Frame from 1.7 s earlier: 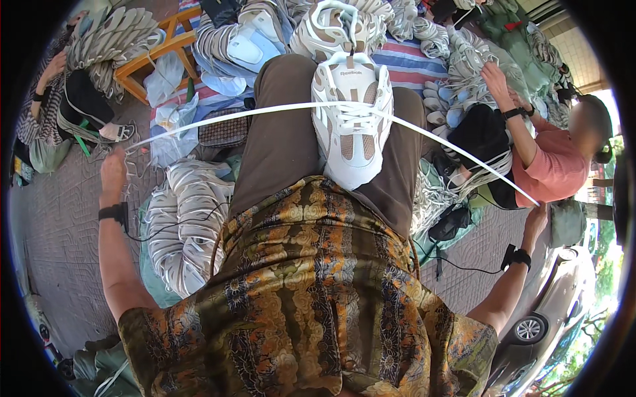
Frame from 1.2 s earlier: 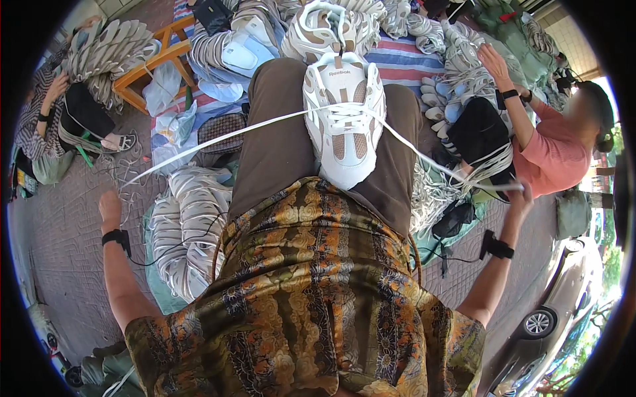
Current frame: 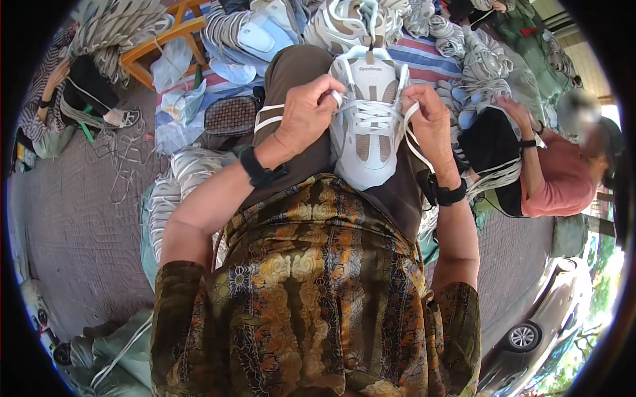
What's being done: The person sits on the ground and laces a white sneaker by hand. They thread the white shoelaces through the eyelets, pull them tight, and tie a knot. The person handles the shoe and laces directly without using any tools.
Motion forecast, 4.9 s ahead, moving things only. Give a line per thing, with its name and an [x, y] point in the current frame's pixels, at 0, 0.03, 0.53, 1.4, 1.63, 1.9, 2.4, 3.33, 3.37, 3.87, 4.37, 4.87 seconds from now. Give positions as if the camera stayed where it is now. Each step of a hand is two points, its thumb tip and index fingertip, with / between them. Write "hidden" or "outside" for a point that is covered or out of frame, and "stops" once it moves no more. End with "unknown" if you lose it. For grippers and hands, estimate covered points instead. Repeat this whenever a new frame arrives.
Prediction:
white shoelace: [372, 111] [372, 111] [371, 111] [373, 112] [373, 113] [372, 114] [374, 117] [375, 117] [375, 117] [384, 129] [370, 110] [375, 109]
left hand: [330, 96]/[339, 89] [330, 96]/[339, 89] [336, 95]/[342, 91] [339, 97]/[351, 87] [342, 91]/[360, 81] [340, 92]/[356, 84] [347, 99]/[352, 91] [370, 188]/[379, 181] [369, 212]/[379, 204] [413, 301]/[421, 289] [398, 2]/[396, 0] [352, 92]/[351, 89]
right hand: [405, 101]/[403, 94] [405, 101]/[404, 94] [406, 99]/[406, 94] [407, 102]/[407, 94] [410, 102]/[400, 89] [431, 85]/[417, 65] [406, 111]/[402, 100] [372, 72]/[378, 71] [362, 69]/[369, 69] [256, 66]/[256, 59] [403, 151]/[408, 131] [453, 111]/[443, 108]

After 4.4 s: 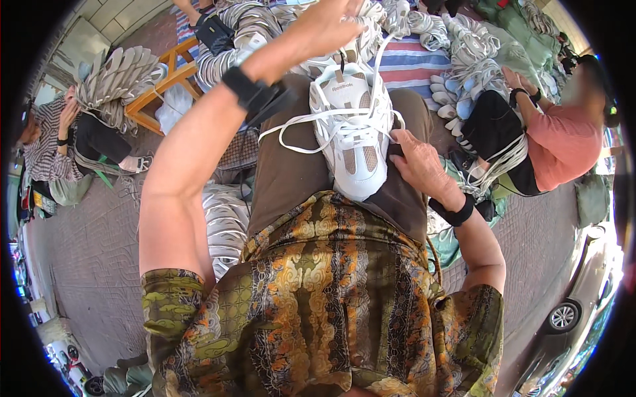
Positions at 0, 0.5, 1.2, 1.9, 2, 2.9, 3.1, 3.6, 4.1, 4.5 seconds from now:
left hand: [350, 16]/[350, 14] [334, 111]/[333, 108] [213, 134]/[209, 136] [319, 139]/[318, 128] [334, 134]/[332, 126] [331, 127]/[327, 127] [321, 142]/[316, 140] [327, 127]/[327, 106] [319, 123]/[317, 122] [263, 112]/[272, 103]
right hand: [397, 155]/[397, 135] [432, 105]/[423, 105] [385, 111]/[385, 109] [364, 112]/[361, 102] [360, 114]/[358, 106] [373, 92]/[372, 86] [452, 96]/[448, 90] [564, 83]/[562, 76] [520, 86]/[519, 85] [445, 92]/[441, 89]

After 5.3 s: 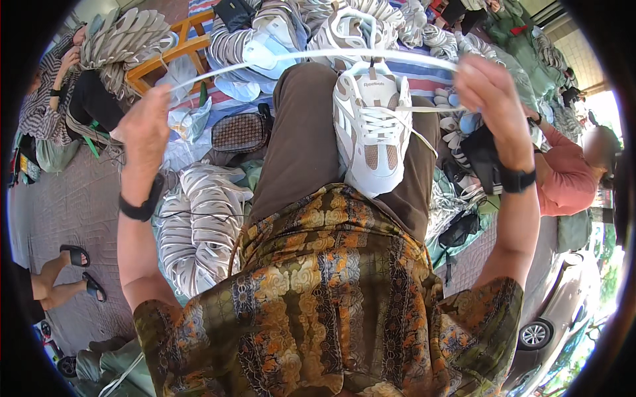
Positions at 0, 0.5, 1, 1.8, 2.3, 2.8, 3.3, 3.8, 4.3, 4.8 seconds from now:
white shoelace: [382, 115] [387, 122] [368, 115] [377, 122] [375, 124] [375, 126] [373, 123] [372, 128] [365, 138] [378, 126]
left hand: [165, 98]/[170, 88] [357, 107]/[386, 92] [358, 106]/[382, 72] [366, 86]/[363, 75] [373, 77]/[371, 79] [375, 79]/[375, 79] [361, 79]/[358, 73] [358, 103]/[355, 98] [351, 110]/[352, 102] [268, 102]/[267, 98]
right hand: [464, 70]/[456, 87] [439, 104]/[428, 97] [360, 112]/[356, 113] [395, 100]/[396, 95] [395, 107]/[394, 101] [391, 112]/[388, 106] [389, 109]/[383, 102] [388, 109]/[382, 100] [367, 110]/[367, 101] [421, 98]/[413, 90]

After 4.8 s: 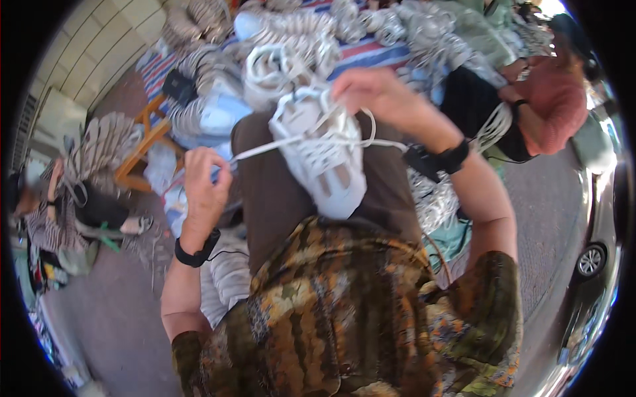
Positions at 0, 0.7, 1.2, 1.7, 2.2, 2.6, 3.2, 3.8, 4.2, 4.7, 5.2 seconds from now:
white shoelace: [322, 149] [317, 146] [320, 146] [324, 145] [322, 144] [325, 143] [321, 147] [322, 147] [314, 152] [302, 162] [324, 150]
left hand: [224, 168]/[219, 166] [267, 175]/[265, 159] [232, 193]/[231, 197] [181, 235]/[181, 237] [211, 194]/[210, 185] [268, 155]/[270, 147] [247, 172]/[255, 152] [228, 183]/[230, 174] [224, 198]/[223, 181] [296, 172]/[298, 145] [233, 184]/[240, 179]
right hand: [346, 102]/[336, 98] [305, 94]/[298, 97] [295, 101]/[294, 104] [314, 111]/[312, 106] [330, 120]/[335, 116] [343, 128]/[345, 122] [336, 122]/[343, 119] [335, 122]/[336, 119] [335, 148]/[332, 142] [314, 172]/[312, 169] [438, 106]/[427, 100]

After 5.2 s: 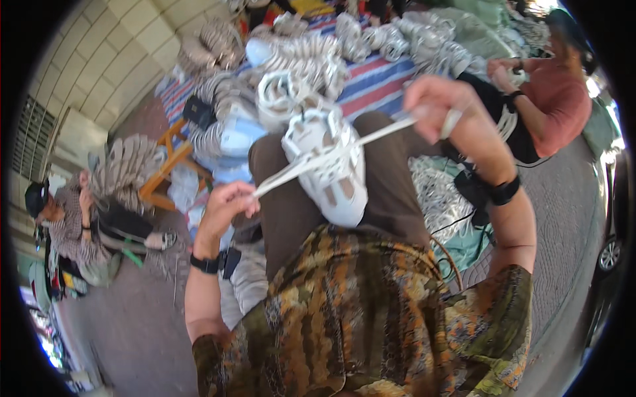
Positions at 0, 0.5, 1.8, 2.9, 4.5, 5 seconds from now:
white shoelace: [326, 163] [314, 168] [328, 164] [328, 167] [334, 165] [335, 166]
left hand: [250, 198]/[256, 194] [266, 173]/[269, 152] [306, 158]/[303, 160] [306, 164]/[307, 166] [318, 149]/[317, 150] [320, 146]/[322, 146]
right hand: [418, 113]/[408, 109] [330, 154]/[327, 153] [329, 132]/[328, 129] [326, 132]/[325, 130] [335, 138]/[332, 133] [342, 137]/[332, 135]

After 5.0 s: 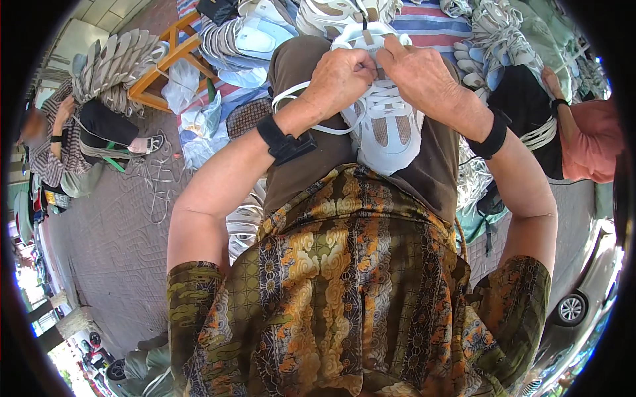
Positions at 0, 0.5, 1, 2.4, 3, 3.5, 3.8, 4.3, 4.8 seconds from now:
white shoelace: [382, 98] [384, 84] [384, 89] [385, 85] [381, 85] [382, 84] [384, 84] [381, 85] [379, 85]
left hand: [372, 69]/[373, 70] [345, 55]/[351, 57] [351, 71]/[358, 62] [243, 109]/[245, 108] [198, 130]/[200, 126] [205, 132]/[208, 123] [319, 100]/[330, 87] [362, 81]/[362, 73] [358, 79]/[354, 76]
right hand: [400, 70]/[390, 63] [541, 89]/[541, 79] [566, 169]/[569, 173] [483, 93]/[484, 88] [513, 87]/[513, 89] [520, 85]/[518, 85] [532, 94]/[527, 92] [532, 99]/[526, 96] [540, 102]/[536, 98]

